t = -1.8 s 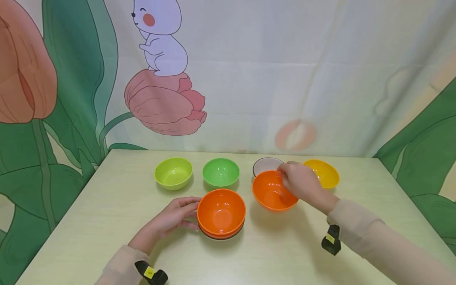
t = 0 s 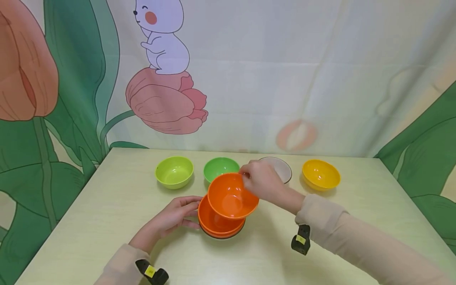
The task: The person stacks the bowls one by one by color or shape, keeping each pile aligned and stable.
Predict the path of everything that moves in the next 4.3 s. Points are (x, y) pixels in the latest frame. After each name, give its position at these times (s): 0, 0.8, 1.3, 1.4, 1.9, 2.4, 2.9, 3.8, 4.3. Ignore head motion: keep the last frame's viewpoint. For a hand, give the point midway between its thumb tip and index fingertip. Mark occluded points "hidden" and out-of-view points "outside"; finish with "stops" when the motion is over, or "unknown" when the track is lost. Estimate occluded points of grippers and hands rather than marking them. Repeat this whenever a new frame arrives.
orange plastic bowl: (232, 196) (224, 203) (223, 206) stops
right hand: (236, 171) (231, 179) (231, 182) (231, 182) (230, 184) (230, 184) (228, 181) (231, 183) (232, 184)

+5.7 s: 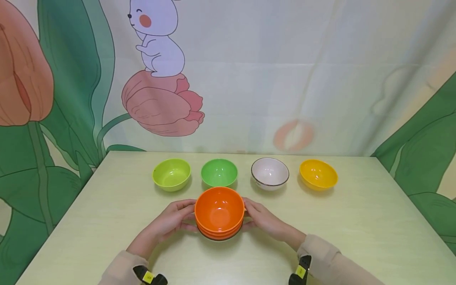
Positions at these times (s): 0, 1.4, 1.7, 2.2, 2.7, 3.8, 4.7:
left hand: (200, 198) (196, 195) (196, 193) (197, 189) (198, 178) (175, 157) (160, 162)

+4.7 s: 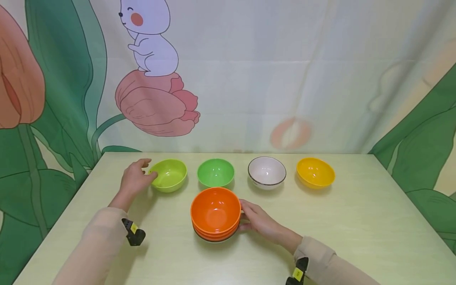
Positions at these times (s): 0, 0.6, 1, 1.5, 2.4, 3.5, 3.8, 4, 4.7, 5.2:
lime yellow-green plastic bowl: (169, 175) (169, 175) (169, 175) (169, 174) (168, 175) (174, 177) (175, 175) (178, 175) (194, 177) (208, 190)
left hand: (156, 163) (155, 166) (154, 169) (154, 170) (152, 170) (161, 163) (163, 160) (165, 158) (181, 158) (195, 167)

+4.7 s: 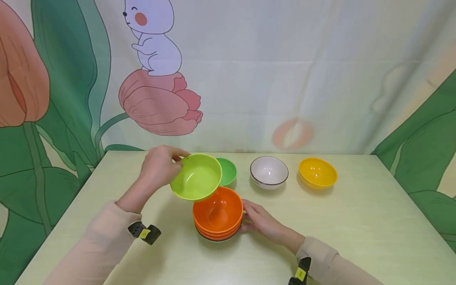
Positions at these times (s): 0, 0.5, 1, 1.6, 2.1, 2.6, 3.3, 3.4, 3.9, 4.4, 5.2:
lime yellow-green plastic bowl: (197, 177) (210, 190) (218, 201) (217, 205) stops
left hand: (183, 157) (197, 167) (205, 177) (205, 179) (204, 181) (206, 182) (206, 183) (206, 183) (207, 183) (207, 183) (206, 173)

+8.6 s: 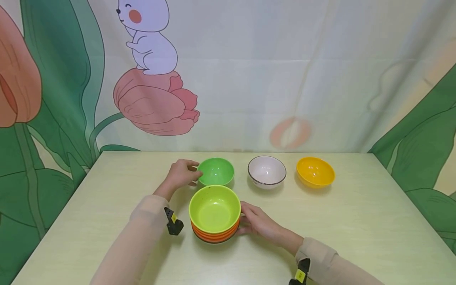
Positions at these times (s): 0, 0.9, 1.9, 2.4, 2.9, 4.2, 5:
green plastic bowl: (215, 172) (216, 173) (214, 173) (205, 169) (197, 167) (201, 168) (217, 185)
left hand: (199, 166) (198, 167) (196, 166) (188, 161) (181, 157) (189, 150) (205, 163)

